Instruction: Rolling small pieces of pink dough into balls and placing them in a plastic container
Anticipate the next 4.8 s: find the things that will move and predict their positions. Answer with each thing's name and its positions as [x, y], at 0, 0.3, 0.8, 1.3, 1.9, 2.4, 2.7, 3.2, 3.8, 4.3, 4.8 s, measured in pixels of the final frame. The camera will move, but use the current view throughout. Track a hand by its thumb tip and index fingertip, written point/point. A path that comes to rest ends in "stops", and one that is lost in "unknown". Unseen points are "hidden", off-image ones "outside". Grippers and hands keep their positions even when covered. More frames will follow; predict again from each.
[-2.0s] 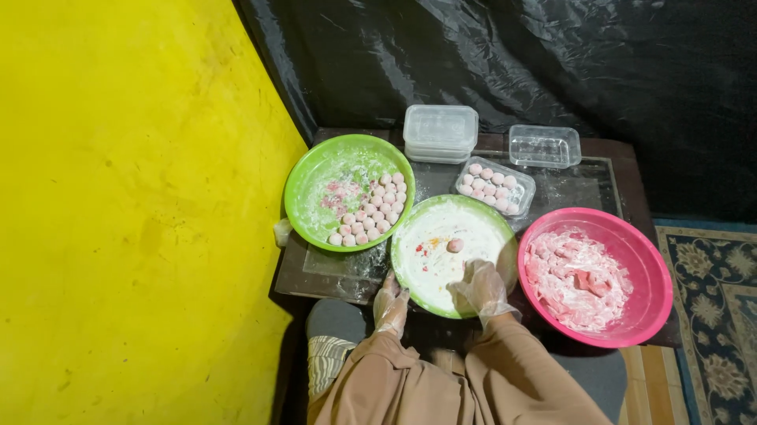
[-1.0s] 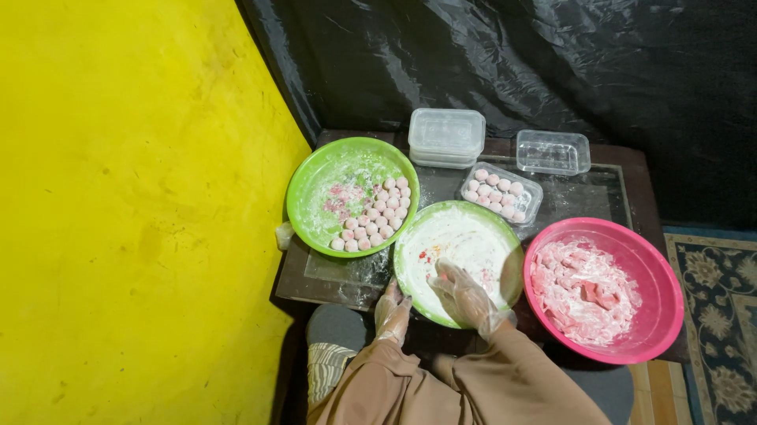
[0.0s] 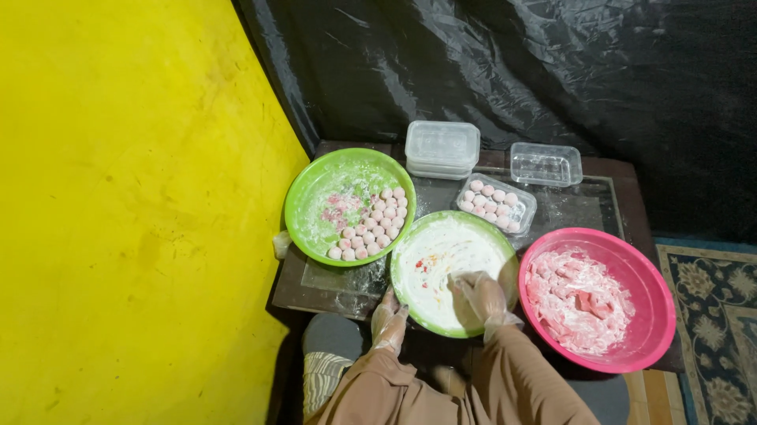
small pink dough ball: hidden [458, 279] hidden hidden hidden hidden hidden hidden hidden [517, 226] [517, 226]
right hand: [456, 284]/[451, 281] [458, 289]/[467, 286] [463, 269]/[460, 272] [452, 284]/[453, 280] [447, 278]/[450, 281] [457, 274]/[459, 276] [492, 231]/[494, 223] [526, 213]/[519, 208] [517, 217]/[513, 214] [489, 262]/[490, 253] [595, 286]/[590, 282]

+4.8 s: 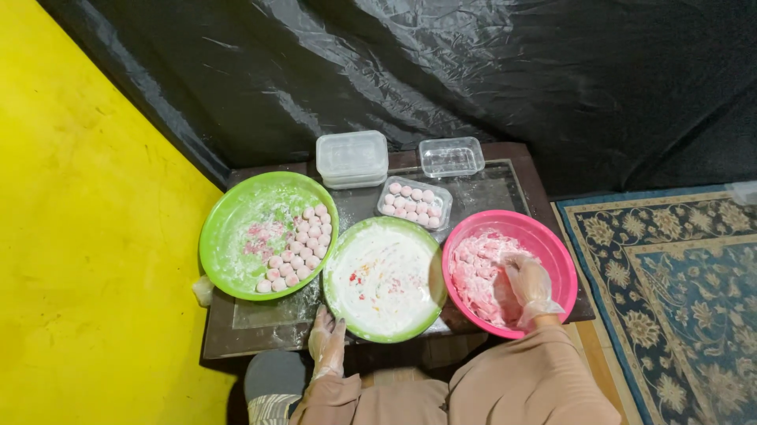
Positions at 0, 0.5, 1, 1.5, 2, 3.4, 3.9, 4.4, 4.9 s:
piece of pink dough: hidden hidden hidden [483, 254] [455, 270] [413, 294] [412, 298] [415, 304] [394, 295]
left hand: [340, 319]/[319, 308] [332, 323]/[311, 311] [333, 322]/[314, 310] [335, 320]/[316, 305] [377, 301]/[367, 278] [411, 302]/[415, 303] [398, 322]/[410, 301] [405, 322]/[418, 297] [401, 303]/[406, 278]
right hand: [507, 264]/[504, 261] [477, 264]/[479, 259] [473, 256]/[460, 253] [476, 261]/[476, 242] [464, 270]/[447, 272] [407, 294]/[403, 282] [419, 278]/[410, 278] [426, 269]/[416, 272] [419, 305]/[403, 277]

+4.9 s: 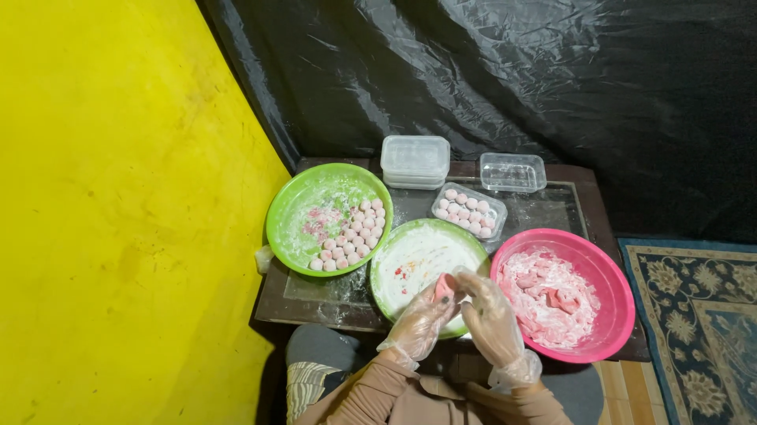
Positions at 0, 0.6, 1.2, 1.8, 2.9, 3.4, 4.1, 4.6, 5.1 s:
piece of pink dough: [445, 288] [453, 290] [463, 293] [447, 289] [461, 293] [440, 270] [454, 285] [464, 293] [443, 281]
left hand: [452, 295]/[458, 275] [459, 300]/[462, 298] [447, 313]/[461, 296] [447, 299]/[449, 277] [450, 312]/[462, 303] [447, 281]/[453, 258] [455, 297]/[456, 296] [456, 308]/[460, 310] [431, 276]/[456, 272]
right hand: [467, 302]/[456, 273] [453, 289]/[449, 284] [482, 267]/[478, 264] [460, 294]/[461, 276] [475, 263]/[467, 271] [465, 295]/[446, 260] [454, 278]/[452, 278] [479, 256]/[485, 279] [458, 285]/[437, 264]

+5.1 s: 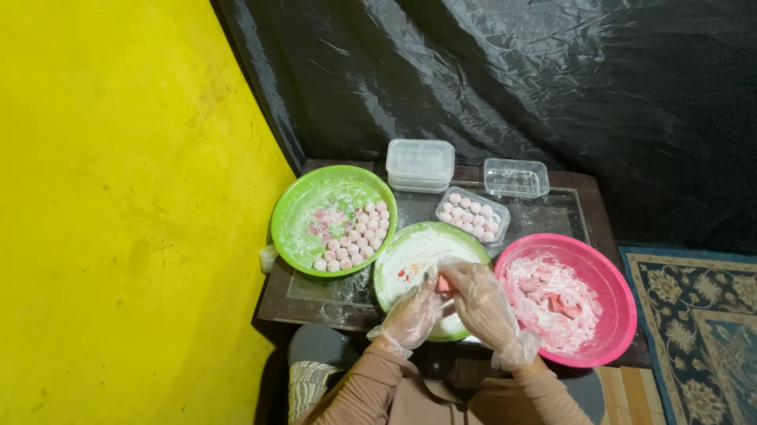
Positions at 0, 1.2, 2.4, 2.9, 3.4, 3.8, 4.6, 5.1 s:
piece of pink dough: [445, 283] [458, 294] [450, 285] [461, 297] [450, 277] [451, 287] [458, 282] [441, 284]
left hand: [433, 279]/[458, 275] [447, 305]/[451, 296] [457, 293]/[453, 291] [445, 309]/[455, 298] [441, 289]/[457, 284] [447, 291]/[452, 281] [450, 303]/[459, 298] [444, 291]/[448, 279]
right hand: [460, 288]/[439, 266] [471, 263]/[457, 274] [456, 284]/[450, 273] [474, 261]/[464, 275] [462, 298]/[451, 273] [447, 298]/[445, 270] [474, 265]/[459, 265] [466, 307]/[455, 266]

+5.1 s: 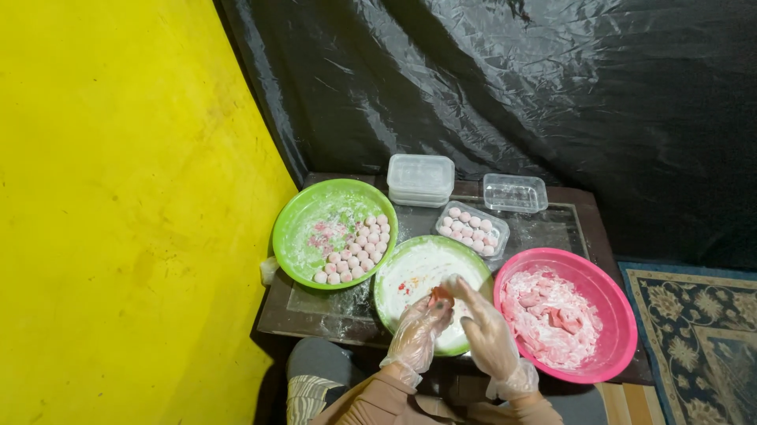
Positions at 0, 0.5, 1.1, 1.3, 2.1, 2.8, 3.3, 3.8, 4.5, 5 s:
piece of pink dough: [441, 296] [451, 299] [467, 309] [460, 306] [450, 307] [465, 312] [452, 313] [443, 303] [444, 306] [456, 316]
left hand: [445, 303]/[449, 291] [444, 297]/[447, 310] [467, 333]/[473, 320] [453, 324]/[466, 308] [447, 310]/[446, 325] [424, 369]/[466, 341] [420, 289]/[467, 292] [452, 308]/[463, 299] [443, 311]/[451, 311] [437, 339]/[458, 328]
right hand: [466, 319]/[456, 278] [444, 312]/[449, 277] [478, 278]/[464, 285] [478, 278]/[461, 278] [442, 321]/[440, 286] [469, 285]/[460, 293] [462, 308]/[453, 285] [457, 304]/[449, 282] [446, 311]/[446, 286] [469, 291]/[458, 300]

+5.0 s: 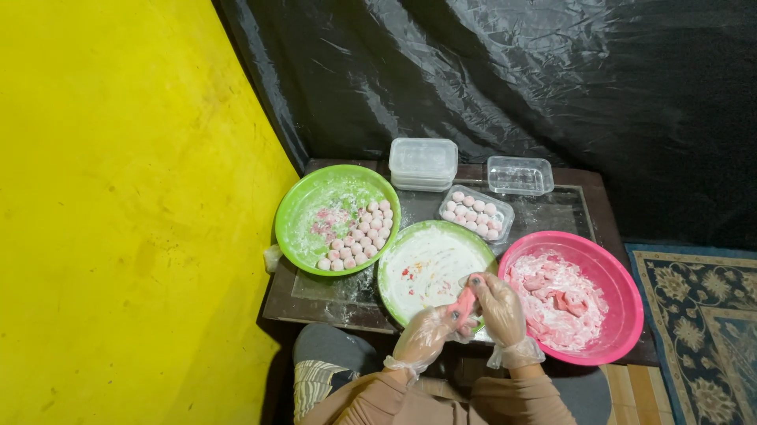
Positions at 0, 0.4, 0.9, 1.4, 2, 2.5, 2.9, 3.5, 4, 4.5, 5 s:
piece of pink dough: [462, 303] [462, 305] [451, 297] [460, 307] [457, 299] [452, 300] [443, 292] [445, 292] [440, 287] [440, 288] [449, 300]
left hand: [443, 327]/[464, 315] [458, 318]/[476, 310] [457, 308]/[461, 296] [413, 378]/[462, 335] [434, 292]/[470, 283] [425, 286]/[463, 281] [411, 272]/[461, 271] [433, 286]/[450, 275] [405, 310]/[444, 274] [403, 286]/[440, 271] [410, 290]/[462, 281]
right hand: [476, 278]/[464, 287] [478, 279]/[466, 279] [471, 308]/[458, 283] [466, 292]/[460, 298] [468, 299]/[459, 278] [463, 297]/[455, 272] [455, 296]/[449, 284] [447, 294]/[447, 287] [448, 293]/[448, 290] [445, 301]/[446, 282] [450, 302]/[457, 288]

